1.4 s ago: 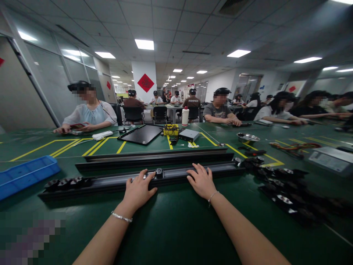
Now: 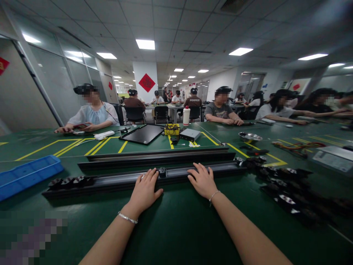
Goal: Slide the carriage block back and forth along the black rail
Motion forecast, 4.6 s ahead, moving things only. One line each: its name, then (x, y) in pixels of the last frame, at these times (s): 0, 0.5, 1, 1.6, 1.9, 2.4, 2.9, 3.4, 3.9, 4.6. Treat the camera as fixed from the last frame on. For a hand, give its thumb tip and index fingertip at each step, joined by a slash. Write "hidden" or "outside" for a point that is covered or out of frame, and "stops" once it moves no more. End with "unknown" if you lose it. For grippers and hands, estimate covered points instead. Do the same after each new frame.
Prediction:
small black carriage block: (162, 173) (164, 173) (166, 173) (167, 173) (169, 172) (170, 172) (170, 172) (171, 172) stops
left hand: (160, 190)/(159, 173) (161, 189)/(160, 173) (161, 189)/(161, 172) (165, 187)/(164, 173) (165, 187)/(165, 172) (165, 187)/(165, 172) (165, 187)/(165, 172) (165, 186)/(166, 172) stops

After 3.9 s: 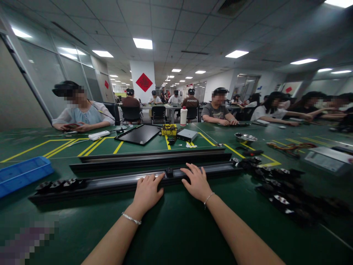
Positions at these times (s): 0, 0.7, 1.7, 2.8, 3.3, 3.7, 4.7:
small black carriage block: (169, 173) (170, 173) (172, 172) (174, 172) (174, 172) (175, 172) (178, 171)
right hand: (184, 180)/(181, 171) (179, 185)/(173, 177) (181, 184)/(174, 176) (183, 182)/(177, 176) (183, 182)/(177, 176) (183, 182)/(177, 177) (185, 180)/(181, 177)

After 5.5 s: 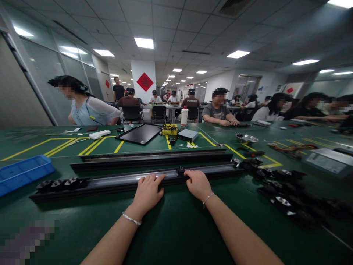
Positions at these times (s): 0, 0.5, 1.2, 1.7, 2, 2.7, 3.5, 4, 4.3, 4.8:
small black carriage block: (181, 172) (181, 171) (184, 171) (186, 171) (187, 171) (189, 170) (191, 169) stops

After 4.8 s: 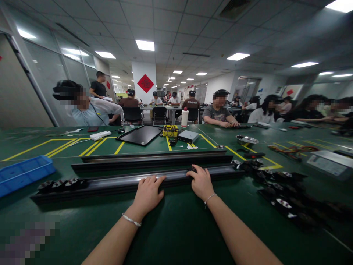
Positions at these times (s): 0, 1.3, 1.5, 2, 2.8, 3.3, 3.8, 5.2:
small black carriage block: (194, 170) (197, 170) (198, 170) (199, 170) (201, 170) (202, 170) (203, 169) (205, 169)
right hand: (196, 180)/(187, 176) (192, 174)/(190, 177) (194, 174)/(191, 177) (194, 174)/(192, 177) (197, 173)/(194, 176) (200, 172)/(202, 161) (201, 172)/(203, 165) (204, 172)/(205, 162)

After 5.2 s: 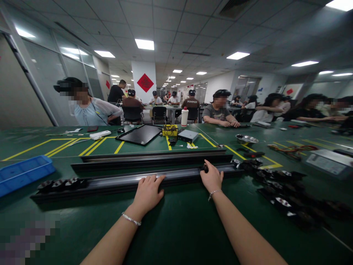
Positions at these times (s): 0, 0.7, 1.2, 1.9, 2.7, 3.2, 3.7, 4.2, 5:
small black carriage block: (205, 168) (207, 168) (210, 168) (213, 167) (215, 167) (216, 167) (218, 167) stops
right hand: (204, 171)/(205, 161) (205, 171)/(208, 162) (208, 171)/(210, 162) (211, 171)/(214, 161) (212, 171)/(216, 162) (213, 170)/(217, 162) (215, 170)/(219, 162) (216, 170)/(219, 163) (212, 171)/(208, 170)

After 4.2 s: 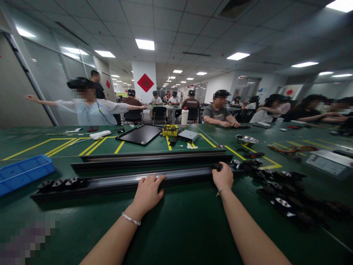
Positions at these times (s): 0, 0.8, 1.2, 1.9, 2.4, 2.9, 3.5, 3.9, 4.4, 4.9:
small black carriage block: (219, 167) (219, 167) (220, 167) (222, 167) (224, 167) (226, 168) (227, 168) (230, 168) (232, 168) (234, 168)
right hand: (216, 170)/(219, 163) (212, 171)/(208, 170) (213, 171)/(210, 170) (214, 171)/(212, 169) (215, 171)/(214, 168) (216, 170)/(216, 169) (216, 170)/(218, 168) (218, 170)/(220, 167) (219, 170)/(223, 167) (223, 169)/(227, 167)

